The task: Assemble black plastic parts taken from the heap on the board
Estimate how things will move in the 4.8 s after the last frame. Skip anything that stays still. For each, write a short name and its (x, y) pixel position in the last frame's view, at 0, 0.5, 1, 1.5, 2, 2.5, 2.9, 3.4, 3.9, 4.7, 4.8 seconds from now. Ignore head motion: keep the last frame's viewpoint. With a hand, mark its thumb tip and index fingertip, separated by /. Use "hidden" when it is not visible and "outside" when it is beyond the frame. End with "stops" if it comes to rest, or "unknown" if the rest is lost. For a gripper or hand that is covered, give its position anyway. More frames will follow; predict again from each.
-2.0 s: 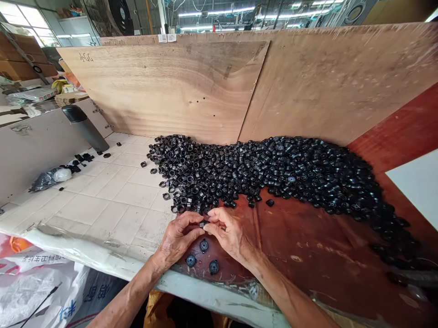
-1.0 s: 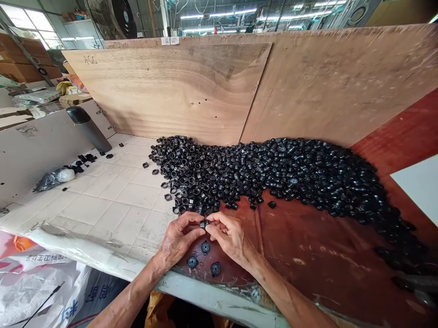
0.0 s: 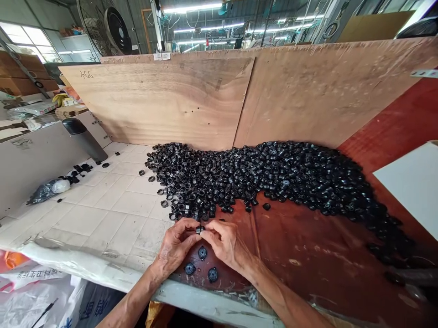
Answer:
black plastic wheel-shaped part: (200, 230) (198, 228) (200, 233) (234, 267) stops
left hand: (199, 234)/(199, 228) (198, 234)/(197, 227) (200, 238)/(201, 232) (200, 237)/(198, 239) (195, 228)/(195, 231) (198, 237)/(201, 228) stops
right hand: (203, 229)/(209, 239) (203, 233)/(208, 241) (205, 235)/(206, 238) (213, 228)/(222, 237) (212, 229)/(211, 229) (213, 232)/(210, 228) (210, 230)/(208, 226) (206, 232)/(204, 231) (206, 232)/(204, 232) (206, 233)/(205, 237) (205, 232)/(206, 236)

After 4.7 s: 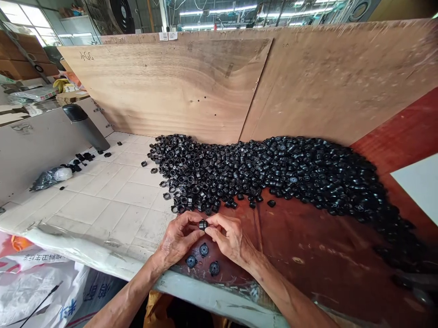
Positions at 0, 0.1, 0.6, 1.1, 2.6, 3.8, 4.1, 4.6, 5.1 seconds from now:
black plastic wheel-shaped part: (203, 225) (203, 225) (205, 228) (205, 231) (218, 259) stops
left hand: (203, 231)/(201, 224) (203, 232)/(201, 224) (204, 232)/(203, 226) (202, 237)/(206, 232) (199, 230)/(200, 218) (201, 229)/(202, 223) stops
right hand: (209, 228)/(208, 231) (208, 227)/(209, 230) (208, 226)/(210, 230) (206, 232)/(209, 236) (207, 228)/(206, 222) (207, 227)/(205, 224) (209, 224)/(206, 226) (208, 223)/(205, 215) (206, 227)/(210, 234)

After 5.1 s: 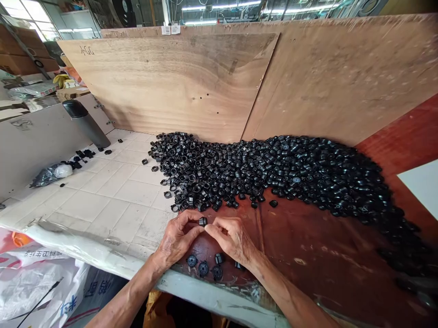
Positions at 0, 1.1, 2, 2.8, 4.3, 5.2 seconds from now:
black plastic wheel-shaped part: (203, 221) (217, 243) stops
black plastic wheel-shaped part: hidden (207, 215) (204, 225) (207, 221) (205, 223) (222, 252)
left hand: (201, 228)/(203, 222) (200, 221)/(203, 211) (201, 225)/(202, 222) (204, 225)/(204, 215) (204, 228)/(204, 220) (206, 229)/(205, 226)
right hand: (207, 226)/(211, 233) (219, 220)/(215, 214) (214, 224)/(210, 220) (210, 224)/(207, 218) (207, 228)/(212, 233) (236, 210)/(234, 205)

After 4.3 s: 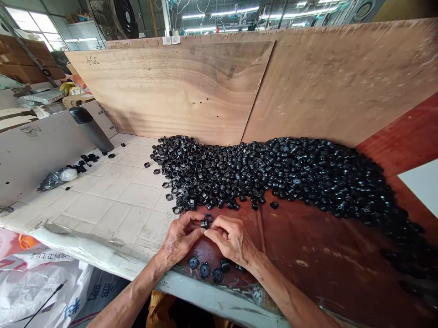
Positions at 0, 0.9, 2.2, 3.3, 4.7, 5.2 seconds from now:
black plastic wheel-shaped part: (205, 223) (222, 257) stops
black plastic wheel-shaped part: hidden (197, 228) (207, 223) (205, 223) (207, 229) (198, 247)
black plastic cap: hidden (235, 207) (258, 226) stops
left hand: (205, 229)/(205, 222) (207, 231)/(206, 227) (204, 229)/(208, 221) (203, 230)/(204, 224) (203, 236)/(209, 229) (196, 220)/(189, 219)
right hand: (208, 229)/(213, 235) (236, 212)/(235, 206) (211, 223)/(209, 217) (208, 228)/(214, 236) (210, 231)/(211, 232) (222, 224)/(215, 216)

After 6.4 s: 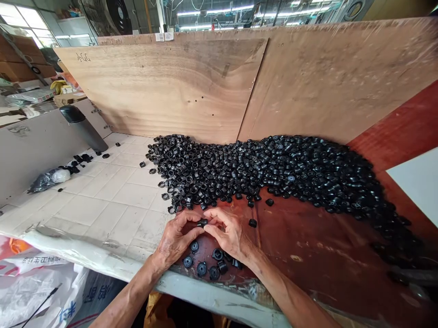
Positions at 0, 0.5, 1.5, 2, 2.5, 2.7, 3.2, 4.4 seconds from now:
right hand: (208, 225)/(205, 220) (209, 224)/(204, 224) (207, 223)/(207, 230) (208, 226)/(203, 225) (206, 222)/(206, 227) (205, 225)/(203, 225) (205, 223)/(207, 231) (207, 223)/(204, 217)

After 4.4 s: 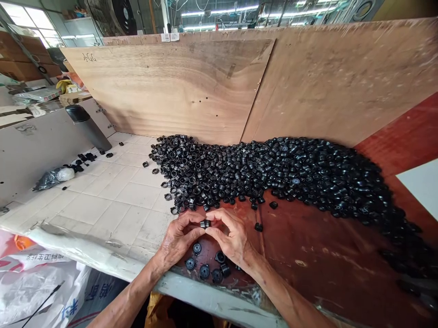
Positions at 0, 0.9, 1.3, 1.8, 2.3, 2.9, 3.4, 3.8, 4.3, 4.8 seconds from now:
black plastic wheel-shaped part: (205, 224) (203, 223) (204, 223) (204, 224) (212, 247) stops
left hand: (204, 229)/(204, 223) (201, 228)/(202, 222) (203, 228)/(204, 223) (203, 229)/(205, 225) (202, 226)/(198, 227) (198, 219)/(197, 211) (199, 223)/(199, 215) (190, 219)/(194, 205) (193, 215)/(195, 211) (199, 222)/(203, 215)
right hand: (211, 225)/(207, 218) (209, 228)/(212, 232) (210, 225)/(211, 229) (210, 229)/(208, 229) (222, 219)/(217, 210) (217, 221)/(209, 210) (213, 223)/(211, 220) (210, 226)/(200, 217) (220, 218)/(214, 205) (214, 227)/(208, 224)

